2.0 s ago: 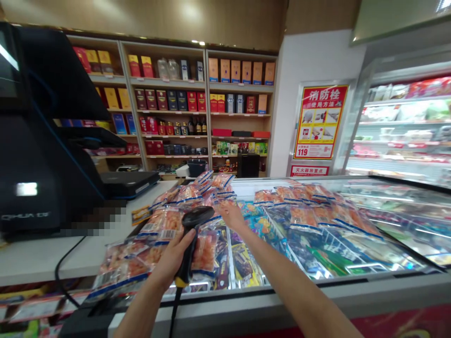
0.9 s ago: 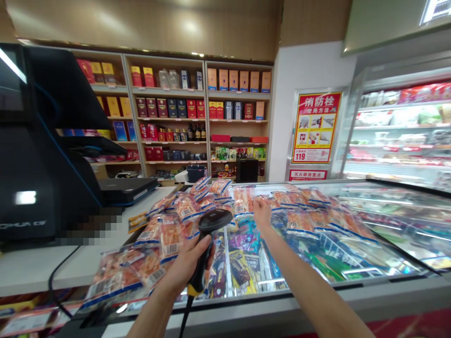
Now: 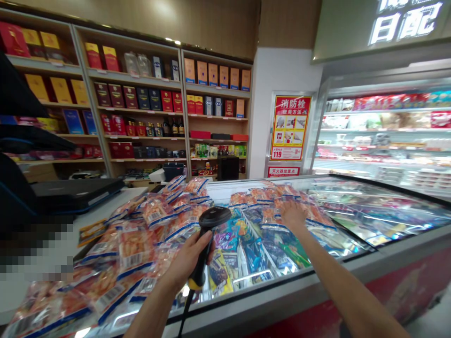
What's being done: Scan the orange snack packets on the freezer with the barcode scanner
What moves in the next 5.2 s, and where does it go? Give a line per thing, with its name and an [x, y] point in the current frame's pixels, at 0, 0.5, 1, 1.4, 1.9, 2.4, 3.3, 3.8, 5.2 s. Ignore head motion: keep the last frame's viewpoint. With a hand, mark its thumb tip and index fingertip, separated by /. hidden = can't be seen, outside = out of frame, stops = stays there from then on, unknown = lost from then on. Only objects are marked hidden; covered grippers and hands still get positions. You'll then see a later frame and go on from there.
black and yellow barcode scanner: [206, 239] [158, 248] [108, 279] [100, 283] [162, 267] [194, 246] [164, 250] [6, 306] [136, 248]
orange snack packet: [169, 273] [169, 273] [169, 273] [180, 255] [230, 211] [259, 206] [274, 204] hidden hidden
orange snack packet: hidden hidden hidden hidden hidden hidden hidden [190, 223] [208, 211]
left hand: [211, 233]/[213, 246] [164, 241]/[167, 252] [116, 268]/[121, 278] [111, 269]/[115, 283] [167, 262]/[169, 275] [198, 241]/[199, 255] [171, 243]/[173, 257] [17, 293]/[38, 301] [143, 239]/[146, 250]
right hand: [285, 208]/[284, 203] [247, 209]/[247, 202] [189, 240]/[192, 242] [198, 228]/[198, 232] [242, 193]/[242, 198] [268, 190]/[267, 195] [270, 211]/[265, 210] [161, 257]/[158, 240] [219, 208]/[223, 211]

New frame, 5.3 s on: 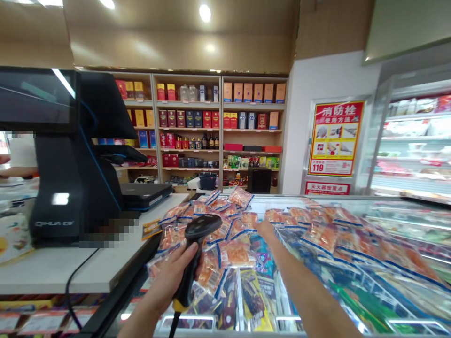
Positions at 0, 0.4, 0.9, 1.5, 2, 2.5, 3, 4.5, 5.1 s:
black and yellow barcode scanner: [194, 252] [215, 252] [235, 253] [220, 243] [210, 243] [209, 244] [212, 244] [244, 235] [206, 235]
orange snack packet: [245, 223] [269, 213] [287, 213] [305, 215] hidden hidden hidden hidden hidden
orange snack packet: [240, 198] [240, 198] [240, 198] [240, 198] [249, 211] [248, 212] [256, 199] [366, 224] [368, 226]
left hand: [200, 244]/[202, 256] [219, 248]/[221, 264] [239, 248]/[242, 264] [224, 237]/[228, 249] [214, 236]/[216, 250] [213, 238]/[215, 253] [217, 238]/[219, 251] [250, 229]/[251, 241] [211, 230]/[214, 238]
right hand: [255, 223]/[258, 227] [280, 216]/[278, 216] [300, 217]/[297, 218] [321, 209]/[325, 203] [258, 213]/[261, 216] [256, 211]/[259, 215] [266, 202]/[265, 204] [383, 223]/[382, 221] [256, 218]/[256, 222]

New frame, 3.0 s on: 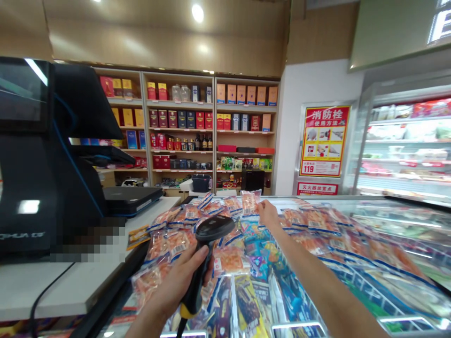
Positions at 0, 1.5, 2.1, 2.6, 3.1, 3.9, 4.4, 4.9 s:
black and yellow barcode scanner: [204, 253] [239, 242] [198, 244] [192, 249] [214, 251] [240, 247] [235, 236] [217, 244]
orange snack packet: [251, 203] [357, 225] stops
orange snack packet: hidden hidden [234, 232] [231, 234] [259, 224] [287, 212] [286, 214] [286, 219]
left hand: [209, 247]/[211, 261] [245, 235]/[246, 248] [203, 237]/[207, 245] [195, 241]/[198, 253] [219, 244]/[221, 257] [245, 240]/[246, 253] [239, 228]/[240, 239] [222, 237]/[223, 251]
right hand: [260, 204]/[259, 206] [373, 223]/[371, 221] [250, 221]/[250, 225] [242, 227]/[242, 232] [270, 219]/[267, 219] [298, 213]/[295, 213] [298, 212]/[298, 211] [250, 242]/[251, 246]

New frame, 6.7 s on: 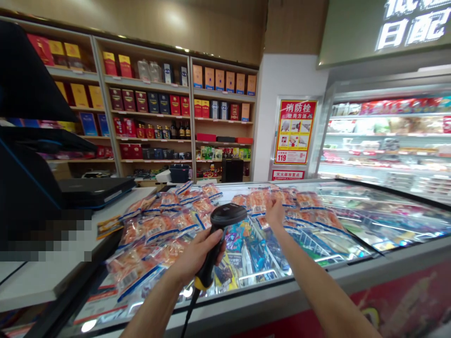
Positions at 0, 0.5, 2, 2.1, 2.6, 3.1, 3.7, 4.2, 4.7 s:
black and yellow barcode scanner: [218, 235] [224, 251] [175, 256] [175, 258] [179, 260] [197, 259] [197, 265] [181, 268] [170, 267]
orange snack packet: [261, 202] [297, 237] [304, 256] stops
orange snack packet: hidden [215, 226] [208, 234] [218, 237] [223, 240] [225, 251] [220, 253] [218, 257] [216, 251]
left hand: [222, 232]/[224, 247] [230, 246]/[231, 260] [180, 247]/[185, 252] [180, 248]/[185, 253] [184, 250]/[187, 260] [199, 248]/[206, 252] [198, 250]/[205, 249] [181, 255]/[192, 251] [170, 256]/[183, 253]
right hand: [271, 201]/[270, 201] [309, 232]/[309, 232] [211, 228]/[209, 227] [217, 233]/[217, 226] [220, 229]/[217, 226] [216, 230]/[216, 232] [219, 226]/[217, 230] [222, 225]/[225, 214] [219, 250]/[220, 232]

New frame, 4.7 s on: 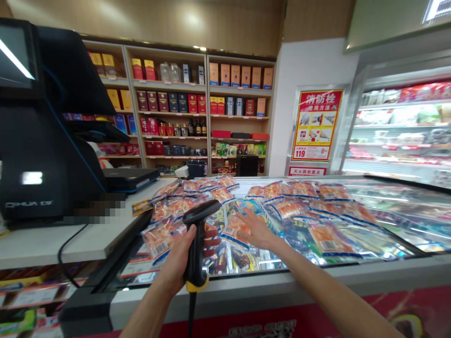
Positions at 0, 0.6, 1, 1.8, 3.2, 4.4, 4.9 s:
black and yellow barcode scanner: [197, 238] [195, 242] [213, 248] [219, 239] [171, 247] [194, 247] [217, 249]
orange snack packet: [237, 229] [237, 225] [260, 198] [292, 201] [299, 237] stops
orange snack packet: hidden hidden [197, 232] [197, 232] [197, 232] [254, 205] [266, 201]
left hand: [197, 227]/[208, 228] [197, 231]/[208, 243] [214, 239]/[223, 248] [221, 231]/[229, 237] [170, 238]/[182, 241] [196, 236]/[206, 239] [219, 243]/[226, 246]
right hand: [239, 231]/[239, 216] [239, 213]/[242, 209] [265, 193]/[266, 193] [299, 193]/[298, 193] [213, 218]/[216, 225] [255, 199]/[257, 204] [268, 191]/[268, 195]

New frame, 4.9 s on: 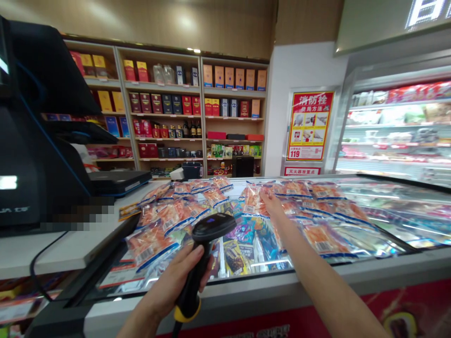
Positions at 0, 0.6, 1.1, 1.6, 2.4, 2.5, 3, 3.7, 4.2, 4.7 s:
black and yellow barcode scanner: [202, 253] [213, 236] [192, 235] [145, 244] [148, 246] [146, 247] [180, 248] [209, 241] [227, 243] [217, 245]
orange snack packet: [256, 201] [282, 200] [296, 206] stops
orange snack packet: hidden hidden hidden [212, 199] [203, 210] [202, 210] [231, 192] [258, 187] [334, 214] [323, 217]
left hand: [205, 247]/[213, 250] [216, 228]/[221, 237] [196, 227]/[201, 237] [151, 233]/[160, 244] [152, 232]/[165, 235] [151, 233]/[164, 237] [183, 235]/[192, 241] [214, 232]/[219, 246] [231, 234]/[233, 247] [219, 234]/[224, 245]
right hand: [260, 191]/[261, 195] [285, 191]/[292, 188] [299, 195]/[305, 190] [212, 207]/[212, 203] [209, 205]/[216, 214] [201, 208]/[210, 213] [238, 194]/[238, 195] [268, 190]/[265, 192] [344, 213]/[339, 215] [327, 208]/[323, 199]

